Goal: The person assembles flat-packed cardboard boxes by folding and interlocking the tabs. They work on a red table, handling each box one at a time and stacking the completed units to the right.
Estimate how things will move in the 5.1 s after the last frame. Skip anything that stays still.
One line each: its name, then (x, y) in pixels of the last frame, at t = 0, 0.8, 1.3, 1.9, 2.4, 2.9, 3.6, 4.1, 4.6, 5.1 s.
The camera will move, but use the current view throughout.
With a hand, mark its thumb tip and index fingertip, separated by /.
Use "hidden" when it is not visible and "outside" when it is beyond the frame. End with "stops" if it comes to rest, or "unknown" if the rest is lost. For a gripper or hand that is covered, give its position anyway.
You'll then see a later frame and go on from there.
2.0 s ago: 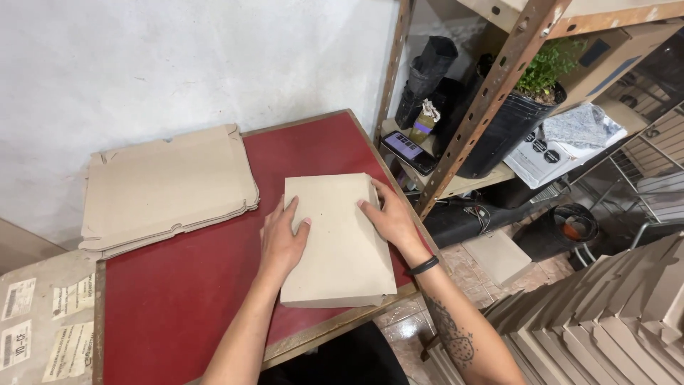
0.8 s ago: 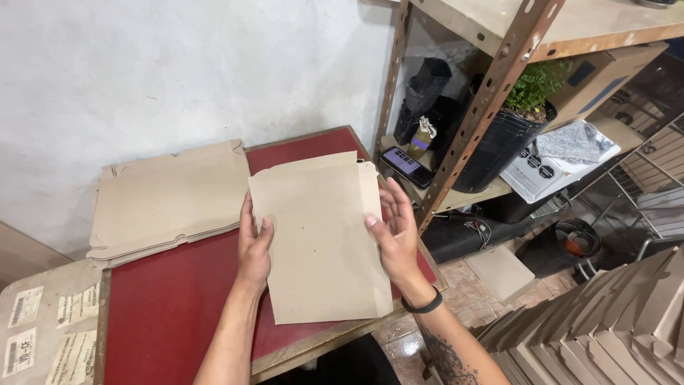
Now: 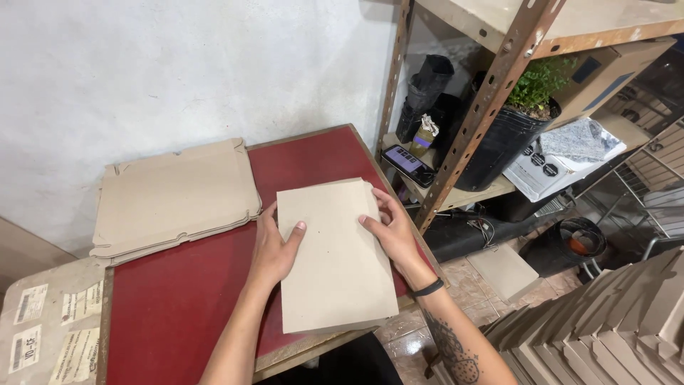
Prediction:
closed cardboard box: (335, 255) (343, 256) (341, 259) (342, 256) (339, 244) (332, 227) (334, 186) (341, 169) (338, 162) (332, 157)
left hand: (299, 221)/(275, 200) (329, 222)/(305, 196) (317, 206)/(309, 199) (309, 200)/(308, 197) (299, 225)/(290, 213) (308, 257)/(303, 240) (317, 209)/(310, 198) (327, 214)/(317, 199) (312, 223)/(309, 205) (202, 232)/(200, 219)
right hand: (360, 216)/(375, 186) (361, 202)/(365, 200) (364, 201)/(363, 197) (360, 195)/(360, 188) (359, 214)/(358, 198) (361, 212)/(367, 202) (365, 215)/(373, 198) (372, 210)/(379, 183) (367, 202)/(372, 175) (356, 206)/(359, 193)

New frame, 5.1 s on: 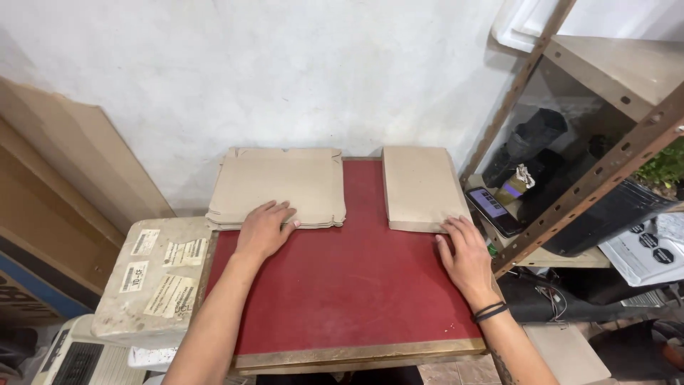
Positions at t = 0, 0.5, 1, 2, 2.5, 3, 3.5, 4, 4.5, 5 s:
foldable cardboard tray: (278, 186) (278, 186) (276, 179) (325, 276) (323, 297) (360, 327) (360, 330) (374, 330) (387, 319) (397, 295)
left hand: (295, 221)/(295, 210) (294, 223)/(293, 208) (294, 215)/(289, 200) (346, 314)/(333, 311) (358, 250)/(361, 229) (348, 255)/(341, 225) (346, 254)/(345, 233) (334, 247)/(338, 238) (332, 242)/(330, 232) (331, 253)/(333, 236)
right hand: (438, 235)/(443, 223) (368, 255)/(365, 246) (366, 250)/(362, 242) (388, 239)/(386, 234) (383, 259)/(388, 223) (367, 249)/(359, 231) (357, 244)/(352, 242) (355, 246)/(358, 241) (360, 283)/(346, 276) (358, 252)/(350, 236)

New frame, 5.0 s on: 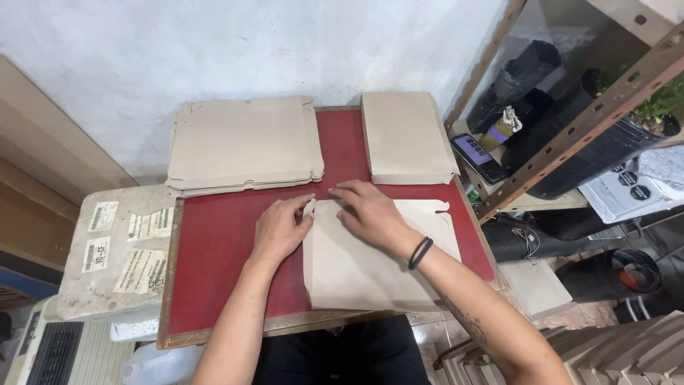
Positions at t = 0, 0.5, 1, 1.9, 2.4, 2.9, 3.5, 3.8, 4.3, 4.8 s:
foldable cardboard tray: (383, 255) (386, 256) (385, 261) (365, 272) (362, 276) (361, 275) (366, 280) (367, 280) (368, 281) (369, 269)
left hand: (311, 218)/(312, 199) (319, 221)/(328, 207) (315, 215)/(320, 203) (310, 221)/(310, 197) (309, 220)/(315, 202) (301, 208)/(307, 205) (317, 209)/(321, 206) (318, 210)/(327, 204) (318, 213)/(316, 200) (301, 204)/(305, 192)
right hand: (341, 214)/(330, 199) (341, 212)/(332, 209) (338, 220)/(346, 216) (345, 220)/(336, 208) (341, 211)/(330, 203) (340, 211)/(331, 203) (339, 213)/(330, 206) (338, 214)/(331, 206) (335, 214)/(330, 211) (333, 271)/(329, 247)

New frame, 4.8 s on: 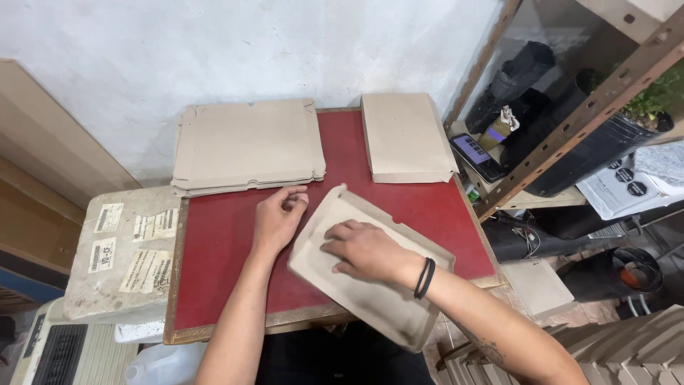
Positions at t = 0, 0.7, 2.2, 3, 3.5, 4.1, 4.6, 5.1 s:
foldable cardboard tray: (370, 265) (385, 255) (386, 252) (430, 257) (436, 255) (441, 247) (440, 241) (440, 241)
left hand: (302, 203)/(307, 191) (309, 216)/(319, 203) (321, 216)/(323, 207) (317, 214)/(317, 218) (316, 212)/(316, 215) (321, 216)/(320, 217) (274, 205)/(271, 217) (249, 217)/(245, 231)
right hand: (335, 267)/(330, 245) (345, 212)/(333, 208) (436, 208)/(432, 205) (497, 273)/(487, 246) (419, 262)/(420, 238) (386, 203)/(395, 193) (282, 176)/(279, 171) (256, 182)/(258, 173)

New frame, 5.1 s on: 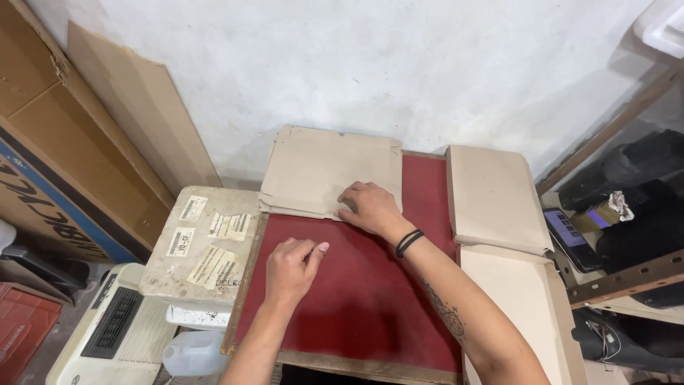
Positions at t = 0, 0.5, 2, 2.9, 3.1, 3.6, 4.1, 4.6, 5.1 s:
foldable cardboard tray: (331, 172) (332, 173) (356, 327) (376, 330) (376, 331) (378, 330) (381, 329) (355, 327) (351, 323)
left hand: (324, 246)/(316, 257) (328, 249)/(321, 261) (327, 309)/(334, 290) (314, 270)/(299, 237) (316, 269)/(306, 236) (317, 270)/(315, 240) (321, 266)/(320, 242) (286, 254)/(286, 245) (271, 285)/(273, 265)
right hand: (337, 212)/(339, 203) (338, 219)/(339, 208) (381, 315)/(373, 295) (351, 250)/(335, 245) (352, 252)/(333, 249) (350, 251)/(335, 249) (344, 250)/(336, 244) (318, 324)/(313, 300) (310, 284)/(296, 267)

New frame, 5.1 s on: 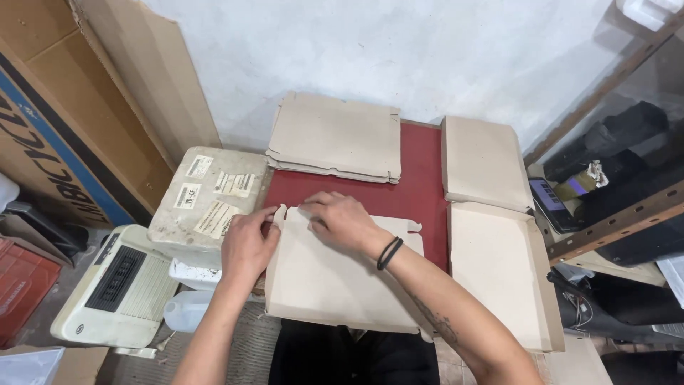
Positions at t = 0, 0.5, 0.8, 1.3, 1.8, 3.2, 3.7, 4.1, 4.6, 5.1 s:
foldable cardboard tray: (348, 271) (355, 254) (358, 255) (349, 251) (354, 259) (354, 269) (357, 270) stops
left hand: (276, 228)/(278, 212) (276, 230)/(283, 214) (283, 228)/(291, 214) (269, 235)/(270, 229) (299, 214)/(294, 200) (290, 211)/(296, 207) (304, 210)/(309, 207) (302, 207)/(304, 200) stops
right hand: (312, 229)/(300, 214) (306, 215)/(295, 215) (306, 215)/(298, 215) (318, 237)/(325, 228) (347, 273)/(328, 271) (322, 210)/(318, 205) (322, 209)/(319, 206) (321, 212)/(320, 208) (322, 212)/(316, 202) (318, 210)/(316, 212)

